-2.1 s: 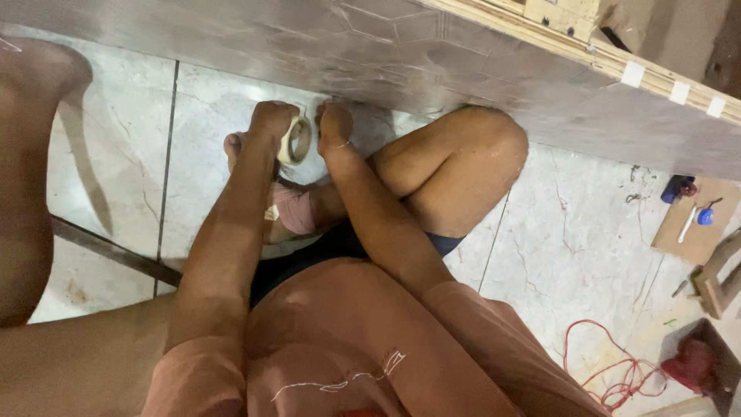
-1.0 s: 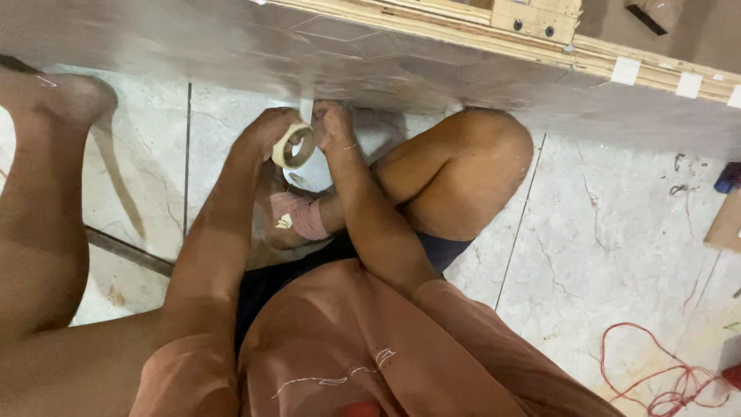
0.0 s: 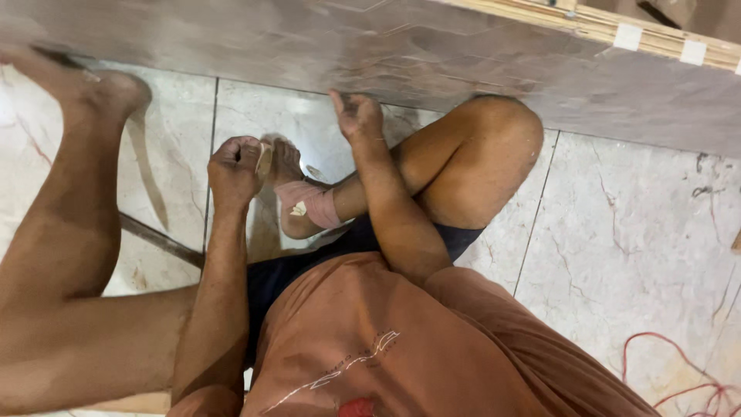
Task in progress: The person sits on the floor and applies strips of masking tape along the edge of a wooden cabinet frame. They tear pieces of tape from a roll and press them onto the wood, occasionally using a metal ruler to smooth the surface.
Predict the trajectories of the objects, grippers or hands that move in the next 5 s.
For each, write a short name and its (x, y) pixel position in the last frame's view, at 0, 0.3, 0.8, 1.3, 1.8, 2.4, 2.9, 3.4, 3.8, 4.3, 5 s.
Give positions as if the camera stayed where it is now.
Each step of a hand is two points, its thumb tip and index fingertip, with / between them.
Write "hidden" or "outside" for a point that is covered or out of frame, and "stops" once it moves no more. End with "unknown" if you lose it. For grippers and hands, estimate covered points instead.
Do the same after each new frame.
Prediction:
roll of masking tape: (264, 161) (275, 167) (283, 150) (293, 141) (309, 140) (301, 125) (296, 130) (290, 135) (273, 143) (266, 175) (278, 157)
left hand: (253, 143)/(256, 144) (264, 147)/(268, 149) (276, 138)/(276, 130) (285, 128)/(291, 128) (310, 136)/(309, 126) (305, 91)/(304, 99) (302, 96)/(306, 104) (291, 102)/(295, 105) (267, 112)/(275, 110) (256, 149)/(264, 148) (275, 129)/(275, 128)
right hand: (347, 82)/(339, 67) (344, 78)/(330, 74) (318, 104)/(315, 99) (302, 129)/(301, 131) (319, 99)/(317, 106) (302, 85)/(297, 80) (294, 74)/(294, 68) (297, 80)/(295, 69) (303, 80)/(291, 71) (286, 87)/(274, 86) (286, 139)/(281, 133)

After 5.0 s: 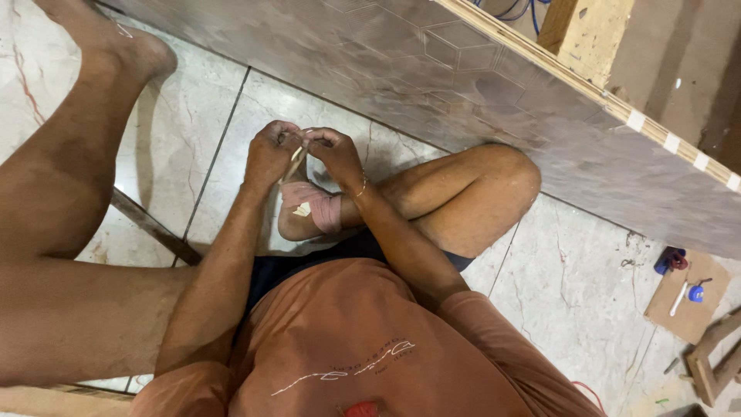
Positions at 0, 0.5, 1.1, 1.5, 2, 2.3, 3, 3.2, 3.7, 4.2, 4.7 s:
roll of masking tape: (294, 160) (298, 160) (285, 135) (282, 132) (282, 133) (282, 134) (280, 137) (282, 127) (255, 165) (263, 163) (266, 170)
left hand: (299, 133)/(297, 131) (310, 147)/(303, 133) (297, 107)/(294, 111) (297, 103)/(296, 105) (296, 104)/(296, 108) (294, 104)/(292, 108) (287, 107)/(290, 109) (280, 101)/(280, 102) (245, 140)/(253, 140) (255, 140)/(262, 140) (259, 148)/(265, 149)
right hand: (305, 145)/(301, 138) (322, 120)/(316, 116) (314, 99)/(298, 96) (300, 103)/(292, 89) (303, 108)/(300, 84) (304, 99)/(304, 87) (307, 95)/(308, 86) (307, 96)/(304, 97) (293, 98)/(307, 86) (311, 95)/(315, 79) (307, 87)/(313, 74)

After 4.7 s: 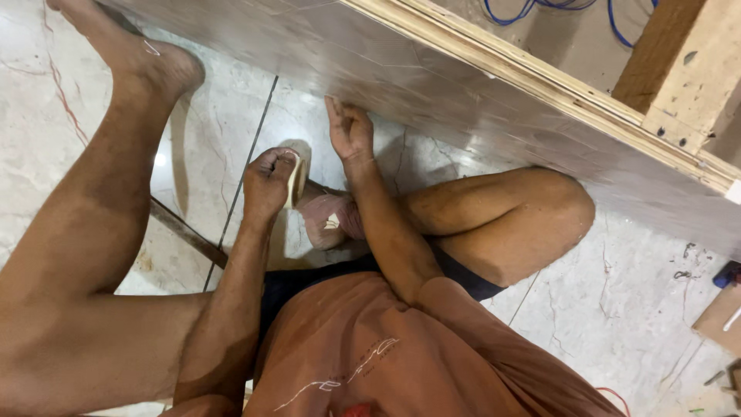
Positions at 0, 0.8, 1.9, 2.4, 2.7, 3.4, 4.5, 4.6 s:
roll of masking tape: (295, 180) (309, 159) (299, 139) (293, 129) (292, 127) (279, 141) (274, 149) (279, 151)
left hand: (288, 157)/(294, 157) (315, 130)/(312, 127) (314, 107)/(317, 110) (300, 99)/(301, 103) (299, 95)/(299, 100) (287, 110)/(291, 111) (273, 138)/(273, 138) (276, 138)/(274, 138)
right hand: (338, 90)/(344, 74) (315, 135)/(310, 125) (322, 88)/(304, 81) (317, 102)/(311, 93) (313, 94)/(302, 80) (311, 94)/(309, 72) (309, 97)/(321, 82) (302, 99)/(312, 84)

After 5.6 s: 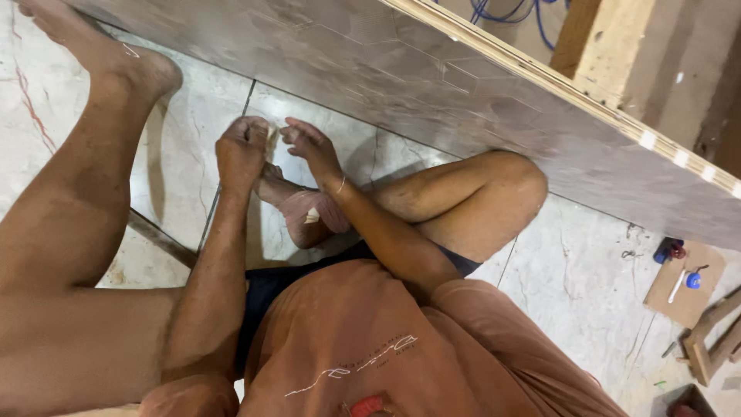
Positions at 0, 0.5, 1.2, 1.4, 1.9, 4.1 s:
roll of masking tape: (270, 141) (295, 174) (294, 173) (301, 157) (296, 149) (304, 148)
left hand: (259, 122)/(259, 122) (293, 155)/(290, 148) (275, 144)/(285, 137) (283, 128)/(287, 122) (281, 127)/(284, 125) (290, 1)/outside
right hand: (286, 120)/(278, 108) (304, 165)/(304, 148) (418, 163)/(427, 158) (554, 124)/(590, 104) (561, 97)/(590, 68) (516, 94)/(555, 81)

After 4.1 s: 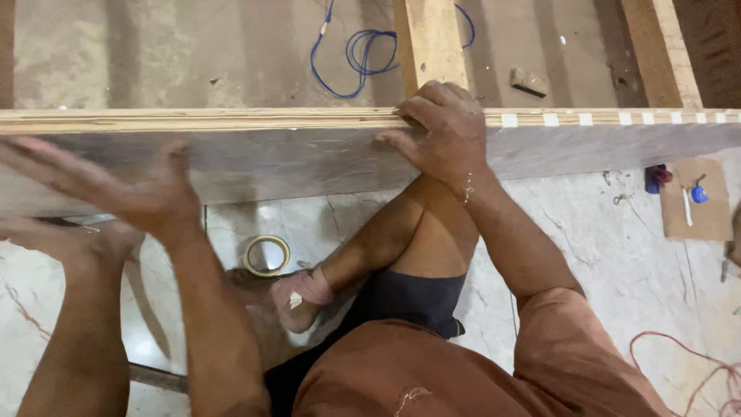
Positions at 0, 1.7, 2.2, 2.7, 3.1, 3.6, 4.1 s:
right hand: (390, 138)/(412, 115) (406, 83)/(427, 65) (342, 122)/(384, 103) unknown

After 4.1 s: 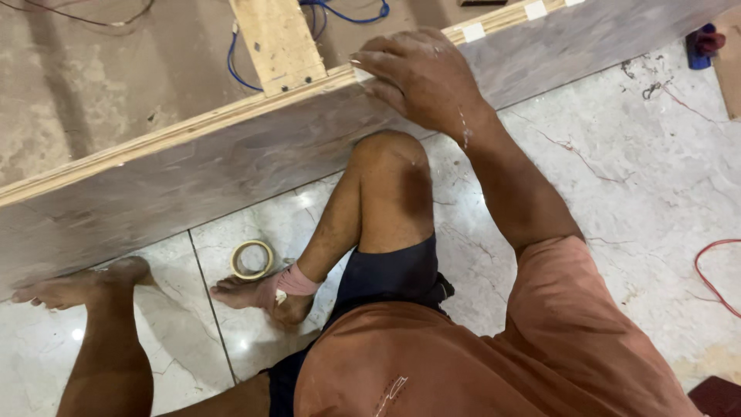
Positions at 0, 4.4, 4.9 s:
long flat metal file: hidden (48, 137) (117, 250)
left hand: (139, 321)/(100, 305) outside (42, 357)/(10, 336)
right hand: (361, 92)/(357, 57) (37, 57)/(41, 36) (1, 148)/outside

